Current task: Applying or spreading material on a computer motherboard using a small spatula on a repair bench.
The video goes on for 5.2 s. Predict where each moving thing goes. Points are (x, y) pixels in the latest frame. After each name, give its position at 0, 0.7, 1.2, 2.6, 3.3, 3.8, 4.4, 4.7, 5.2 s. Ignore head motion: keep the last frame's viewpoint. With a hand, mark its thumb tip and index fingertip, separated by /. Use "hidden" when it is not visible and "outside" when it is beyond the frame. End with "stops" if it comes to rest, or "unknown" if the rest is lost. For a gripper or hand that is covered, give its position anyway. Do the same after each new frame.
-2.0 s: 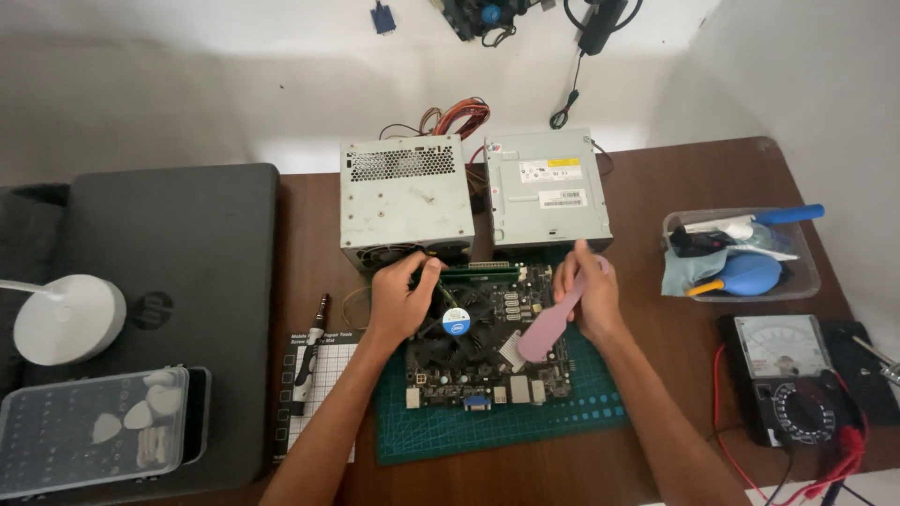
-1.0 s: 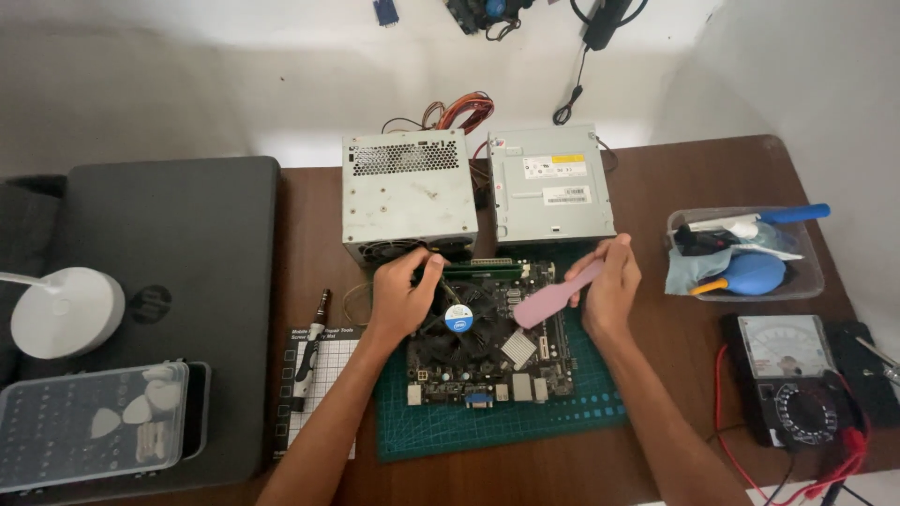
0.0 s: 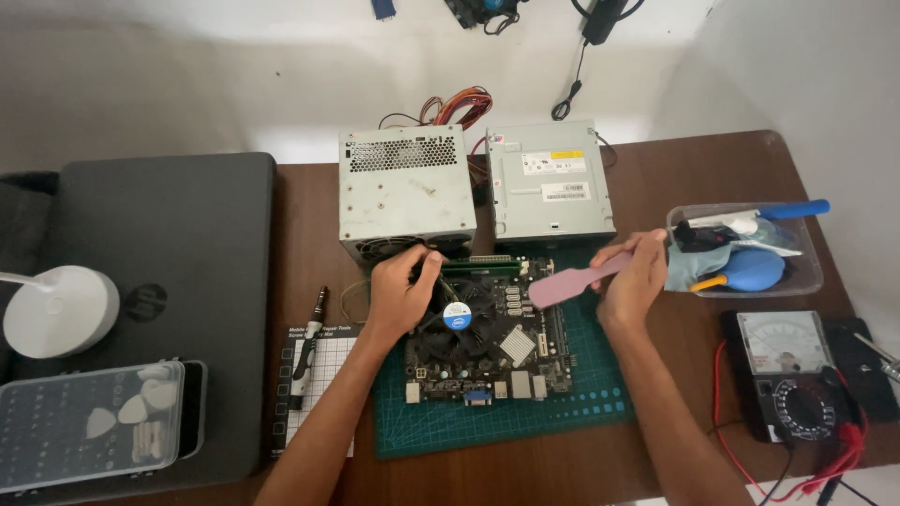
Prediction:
pink spatula-shaped brush: (585, 277) (587, 280) (585, 283) (587, 304) (586, 298) (589, 279) (562, 281) stops
right hand: (660, 231)/(625, 244) (658, 230)/(621, 245) (654, 227)/(619, 246) (636, 227)/(606, 254) (642, 227)/(611, 252) (667, 232)/(627, 247) (603, 229)/(594, 253) (612, 228)/(595, 253) (613, 229)/(595, 252)

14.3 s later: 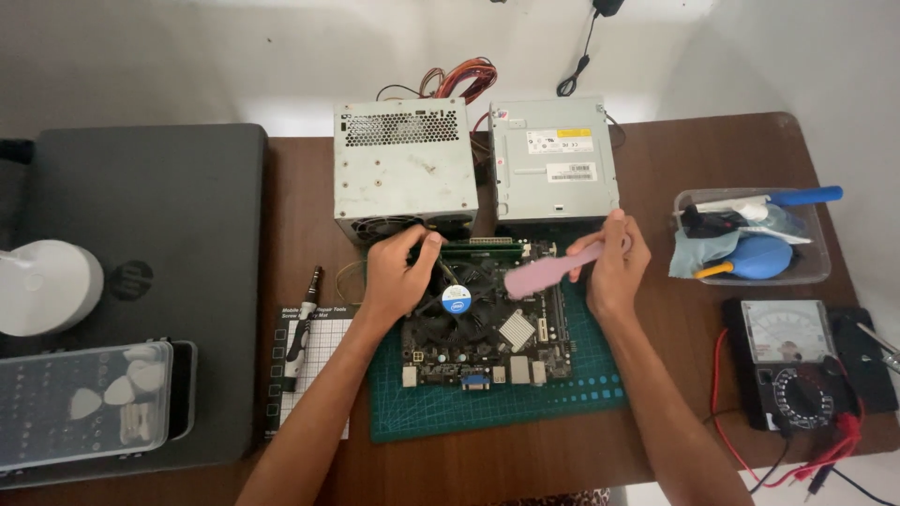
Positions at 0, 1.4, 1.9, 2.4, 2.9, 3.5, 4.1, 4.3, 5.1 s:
right hand: (618, 211)/(597, 237) (585, 218)/(579, 243) (610, 215)/(594, 242) (616, 212)/(595, 237) (614, 210)/(593, 235) (617, 210)/(597, 237) (618, 212)/(595, 240) (618, 209)/(595, 236) (609, 214)/(593, 241)

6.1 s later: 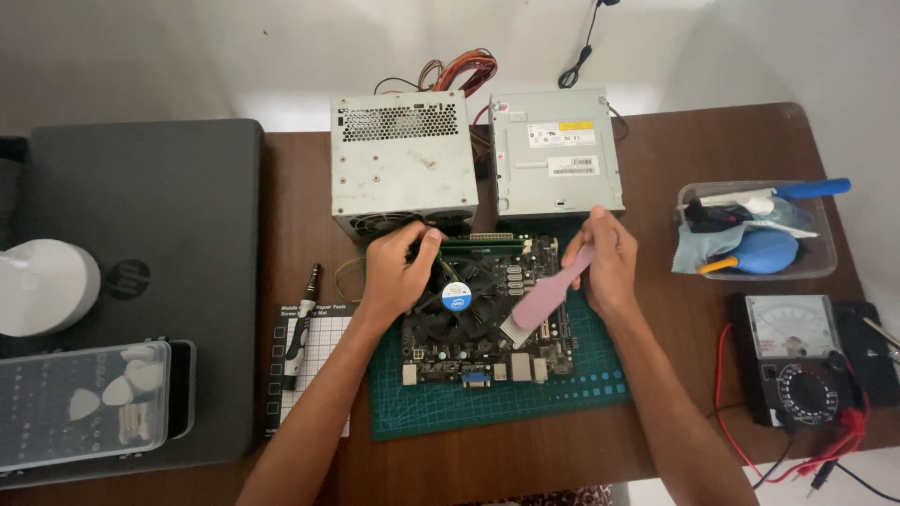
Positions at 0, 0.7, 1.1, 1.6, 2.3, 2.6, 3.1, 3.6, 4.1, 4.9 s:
pink spatula-shaped brush: (560, 284) (578, 290) (568, 274) (579, 270) (578, 265) (571, 262) (566, 264) (563, 261) stops
right hand: (600, 208)/(584, 237) (609, 207)/(592, 239) (622, 209)/(597, 236) (648, 215)/(617, 236) (647, 213)/(614, 235) (635, 211)/(606, 233) (624, 210)/(598, 232) (623, 208)/(599, 232) (562, 247)/(587, 248) (560, 246)/(560, 251)

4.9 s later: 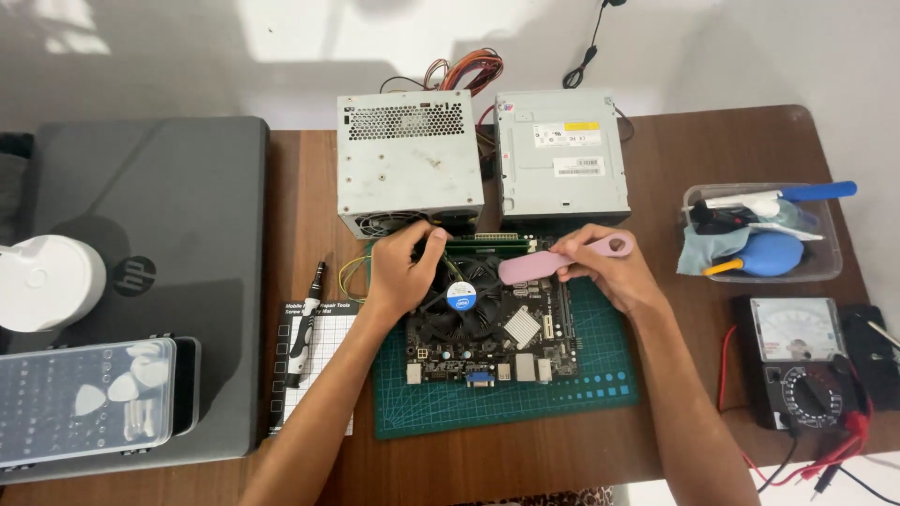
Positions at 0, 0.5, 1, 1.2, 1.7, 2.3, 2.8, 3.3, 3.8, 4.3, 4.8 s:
pink spatula-shaped brush: (564, 257) (566, 256) (570, 264) (568, 262) (569, 257) (566, 279) (563, 283) (567, 258) (565, 276) (563, 288) (569, 290)
left hand: (438, 226)/(445, 247) (438, 226)/(445, 247) (439, 226)/(444, 250) (438, 226)/(443, 250) (437, 227)/(442, 250) (433, 225)/(437, 255) (433, 222)/(431, 262) stops
right hand: (566, 246)/(565, 251) (581, 224)/(561, 246) (592, 214)/(565, 254) (591, 213)/(564, 254) (602, 208)/(566, 246) (581, 221)/(559, 268) (570, 228)/(557, 272) (599, 210)/(569, 249) (588, 217)/(569, 263) (567, 233)/(565, 276) (565, 233)/(568, 277)

